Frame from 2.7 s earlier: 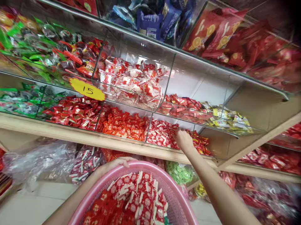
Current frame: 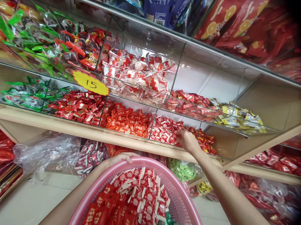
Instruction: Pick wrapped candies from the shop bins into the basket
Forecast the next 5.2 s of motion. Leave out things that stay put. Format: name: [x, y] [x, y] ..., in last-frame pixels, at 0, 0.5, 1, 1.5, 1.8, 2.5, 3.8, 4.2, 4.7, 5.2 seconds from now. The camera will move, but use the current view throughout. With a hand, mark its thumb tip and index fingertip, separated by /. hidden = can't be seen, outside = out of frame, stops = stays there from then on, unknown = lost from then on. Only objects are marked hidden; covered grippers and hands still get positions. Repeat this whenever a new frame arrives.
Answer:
red and white wrapped candy: hidden hidden hidden [159, 149] [158, 165] hidden [146, 173] hidden hidden hidden
right hand: [179, 137]/[176, 135] [171, 142]/[173, 137] [171, 142]/[172, 139] [160, 154]/[159, 146] [158, 163]/[151, 159] [145, 179]/[141, 171] [147, 178]/[145, 178] [135, 173]/[132, 167] [133, 169]/[133, 171] [150, 170]/[146, 172]

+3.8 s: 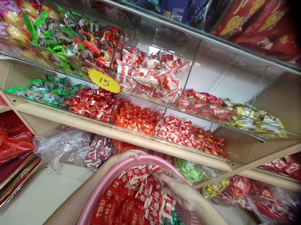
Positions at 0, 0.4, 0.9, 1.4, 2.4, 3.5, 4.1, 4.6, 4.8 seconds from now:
right hand: [156, 174]/[154, 175] [143, 169]/[141, 163] [141, 165]/[141, 167] [158, 167]/[153, 169] [189, 138]/[193, 135] [188, 138]/[189, 134] [193, 137]/[188, 134] [185, 132]/[184, 127] [185, 134]/[184, 128]

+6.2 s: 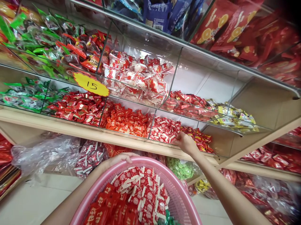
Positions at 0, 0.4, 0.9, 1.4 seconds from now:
right hand: [174, 141]/[177, 139] [174, 141]/[176, 134] [175, 134]/[177, 126] [174, 136]/[176, 133]

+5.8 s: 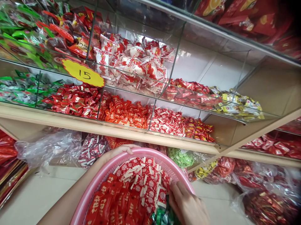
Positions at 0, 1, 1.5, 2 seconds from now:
pink plastic basket of candies: [136, 194] [138, 195] [138, 190] [138, 186]
right hand: [171, 191]/[173, 195] [167, 195]/[162, 196] [180, 150]/[182, 152] [171, 132]/[171, 123]

